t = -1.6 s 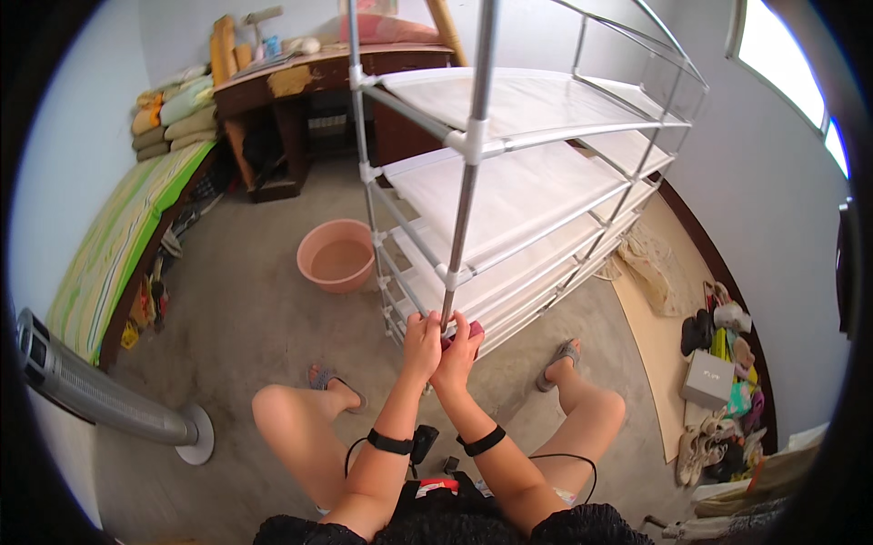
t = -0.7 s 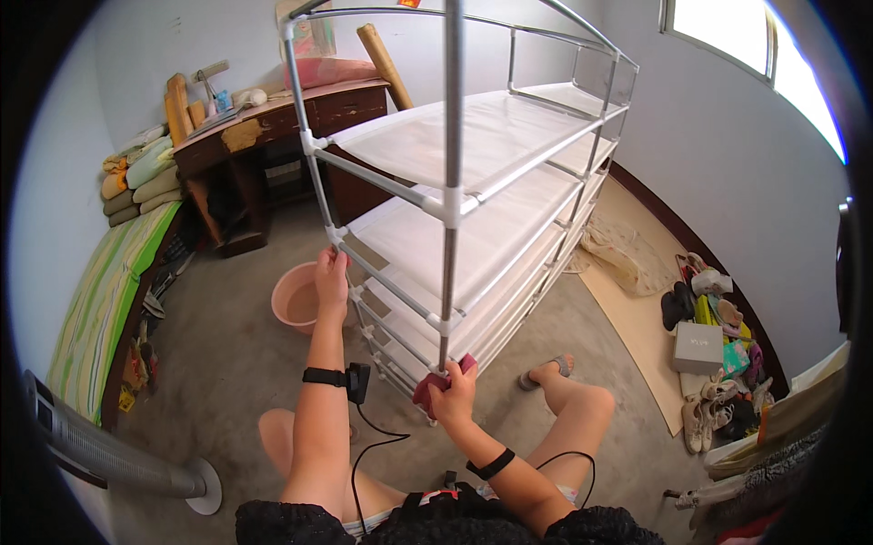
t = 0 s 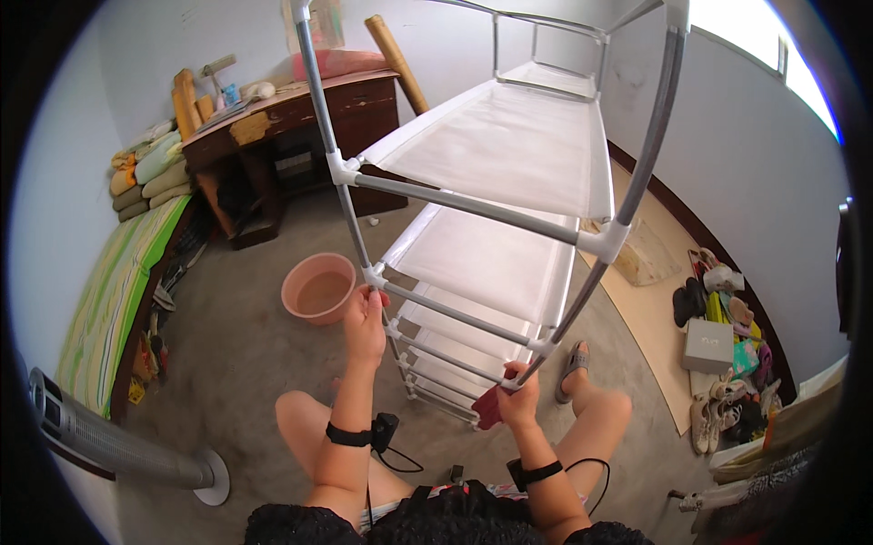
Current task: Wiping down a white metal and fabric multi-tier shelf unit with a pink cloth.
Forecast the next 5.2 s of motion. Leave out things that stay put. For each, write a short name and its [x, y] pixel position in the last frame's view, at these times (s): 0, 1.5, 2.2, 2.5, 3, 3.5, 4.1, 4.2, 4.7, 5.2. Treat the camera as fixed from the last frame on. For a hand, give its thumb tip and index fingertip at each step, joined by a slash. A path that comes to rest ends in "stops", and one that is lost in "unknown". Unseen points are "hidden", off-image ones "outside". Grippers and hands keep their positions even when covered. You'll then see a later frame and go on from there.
white metal and fabric shelf unit: [491, 238] [619, 244] [663, 253] stops
dark pink cloth: [492, 403] [557, 343] [616, 366] [612, 369] [607, 329] [610, 349] [612, 348] [608, 350] [596, 356] [608, 347]
left hand: [375, 291]/[380, 290] [536, 322]/[542, 317] [593, 382]/[586, 353] [572, 372]/[571, 364] [588, 353]/[599, 317] [575, 365]/[577, 339] [572, 361]/[566, 328] [577, 363]/[567, 329] [570, 363]/[571, 329] [582, 362]/[572, 338]
right hand: [502, 385]/[509, 368] [560, 323]/[566, 294] [630, 347]/[625, 322] [638, 354]/[643, 335] [610, 357]/[623, 326] [622, 344]/[637, 316] [624, 339]/[630, 301] [619, 343]/[622, 310] [610, 340]/[608, 327] [618, 345]/[631, 313]

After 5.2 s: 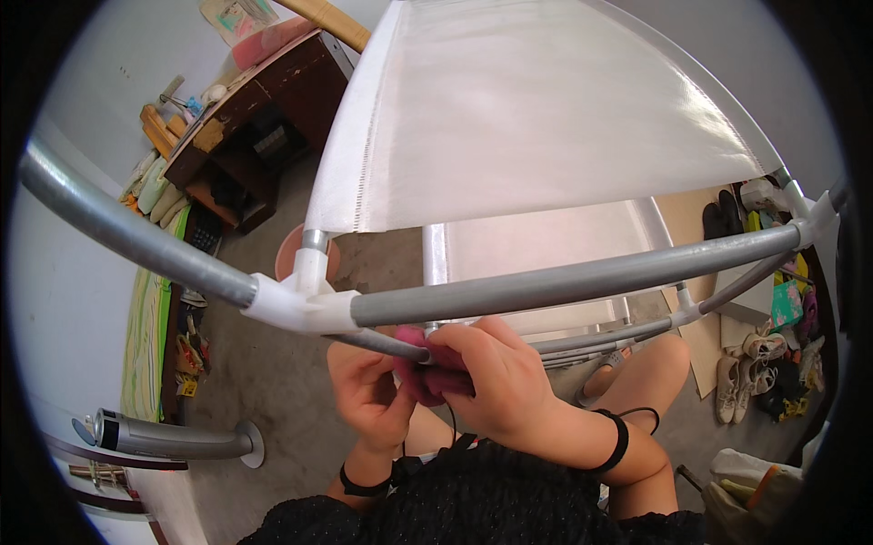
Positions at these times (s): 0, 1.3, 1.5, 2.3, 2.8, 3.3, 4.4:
dark pink cloth: [430, 372] [433, 371] [434, 372] [431, 372] [432, 376] [441, 379] [481, 364]
left hand: [414, 378]/[381, 353] [431, 368]/[403, 344] [428, 369]/[398, 347] [428, 375]/[387, 347] [426, 372]/[386, 346] [425, 378]/[384, 352] [472, 358]/[474, 339]
right hand: [442, 374]/[437, 339] [452, 384]/[437, 358] [443, 372]/[431, 344] [444, 375]/[430, 351] [436, 378]/[430, 350] [460, 375]/[453, 340] [496, 368]/[501, 358]

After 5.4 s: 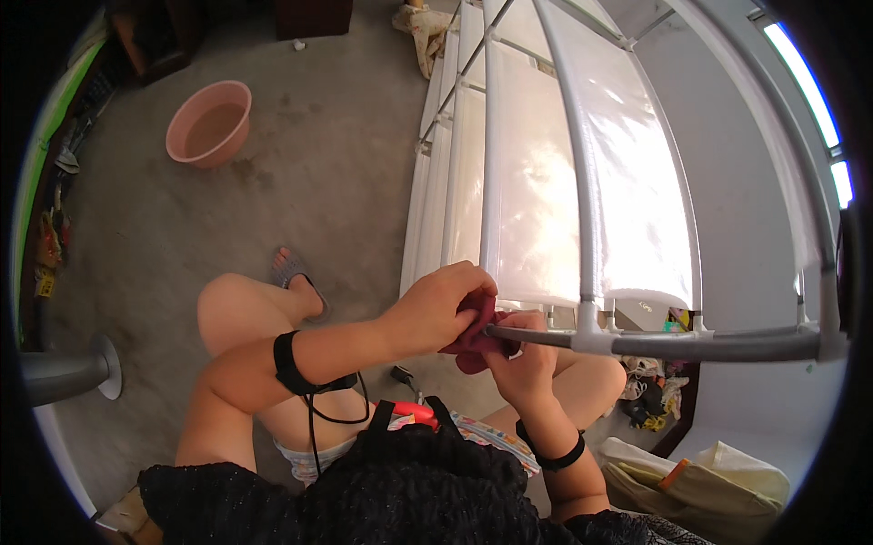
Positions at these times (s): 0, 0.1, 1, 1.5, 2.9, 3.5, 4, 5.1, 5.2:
dark pink cloth: [477, 334] [477, 332] [478, 340] [482, 340] [489, 337] [481, 340] [463, 333] [432, 321] [436, 330]
left hand: [468, 310]/[487, 292] [468, 316]/[479, 286] [477, 331]/[488, 308] [476, 331]/[489, 307] [475, 335]/[481, 314] [475, 322]/[480, 302] [459, 308]/[460, 289] [424, 307]/[414, 291] [427, 315]/[417, 303]
right hand: [483, 341]/[499, 327] [486, 341]/[502, 326] [494, 355]/[519, 347] [492, 353]/[513, 339] [490, 353]/[516, 327] [499, 346]/[514, 334] [481, 346]/[500, 351] [452, 340]/[465, 326] [463, 345]/[471, 330]

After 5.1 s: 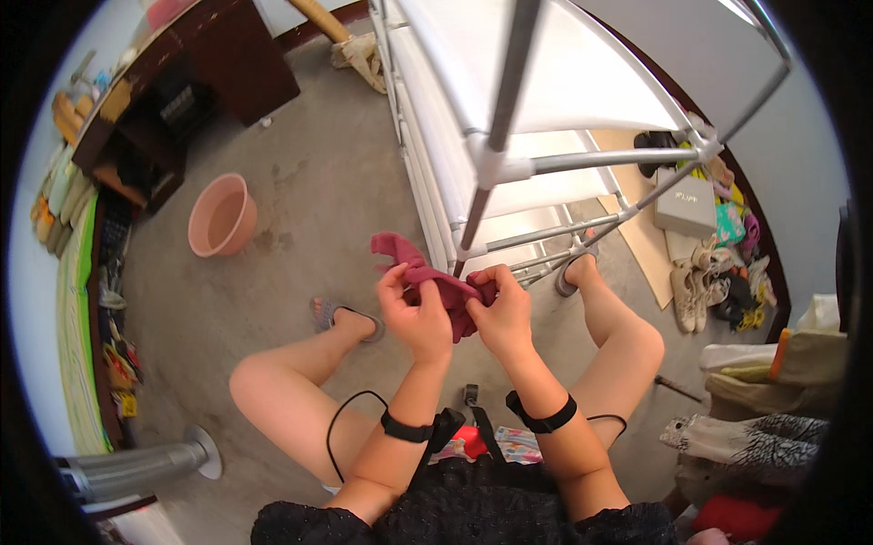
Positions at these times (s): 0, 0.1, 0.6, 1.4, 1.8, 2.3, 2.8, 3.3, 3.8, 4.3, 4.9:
dark pink cloth: [436, 286] [453, 297] [467, 294] [464, 299] [468, 297] [467, 300] [467, 296] [469, 299] [470, 296] [462, 333] [456, 289]
left hand: [420, 275]/[403, 263] [439, 286]/[426, 279] [453, 283]/[450, 274] [464, 280]/[459, 272] [465, 284]/[460, 275] [465, 271]/[463, 270] [461, 282]/[455, 274] [464, 278]/[458, 272] [463, 286]/[459, 275] [444, 311]/[440, 306] [448, 304]/[442, 289]
right hand: [468, 299]/[474, 280] [485, 302]/[486, 284] [476, 291]/[474, 277] [480, 292]/[478, 276] [478, 291]/[481, 276] [478, 294]/[478, 279] [475, 288]/[481, 277] [476, 286]/[476, 274] [480, 288]/[486, 280] [472, 334]/[481, 328] [462, 310]/[466, 295]

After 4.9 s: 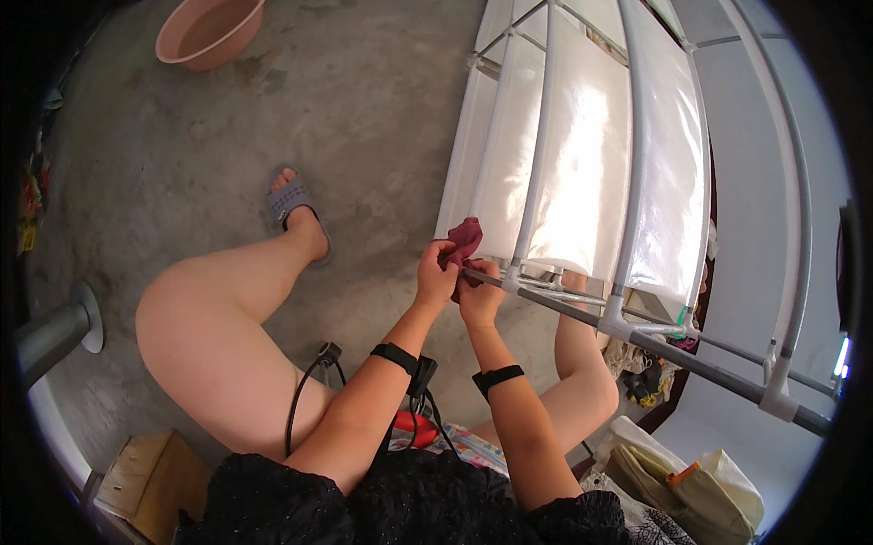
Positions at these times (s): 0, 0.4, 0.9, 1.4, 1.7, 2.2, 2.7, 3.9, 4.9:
dark pink cloth: [464, 249] [460, 265] [461, 268] [457, 269] [461, 268] [457, 266] [458, 269] [435, 259] [421, 262]
left hand: [445, 259]/[448, 240] [460, 261]/[459, 248] [462, 265]/[462, 248] [458, 268]/[461, 254] [467, 263]/[465, 249] [458, 257]/[457, 249] [459, 255]/[457, 251] [438, 263]/[434, 253] [423, 274]/[415, 262]
right hand: [458, 275]/[471, 263] [467, 277]/[478, 265] [466, 274]/[478, 262] [469, 276]/[475, 262] [469, 275]/[478, 262] [472, 275]/[476, 256] [465, 278]/[473, 261] [449, 280]/[453, 260] [432, 271]/[445, 254]

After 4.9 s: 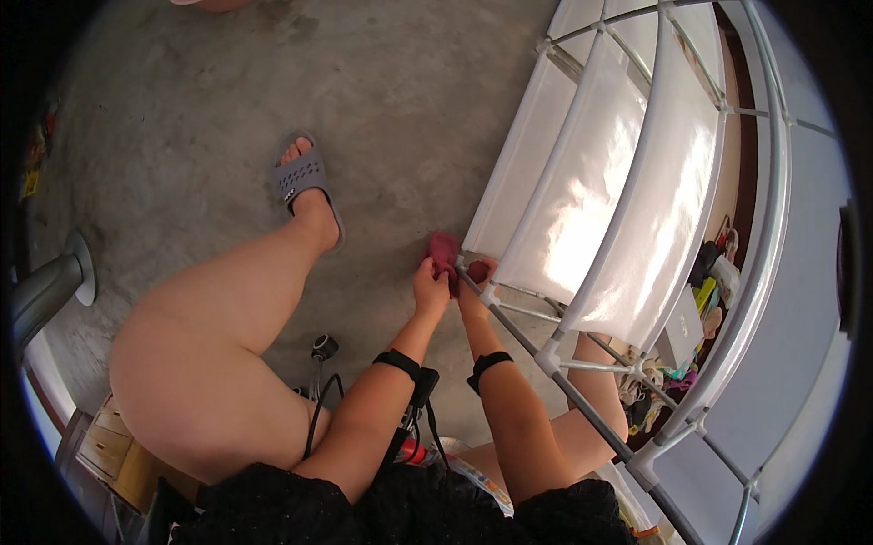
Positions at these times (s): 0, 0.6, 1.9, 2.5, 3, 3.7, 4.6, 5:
dark pink cloth: [447, 258] [461, 254] outside hidden hidden hidden hidden hidden
left hand: [447, 272]/[441, 256] [464, 276]/[463, 258] unknown

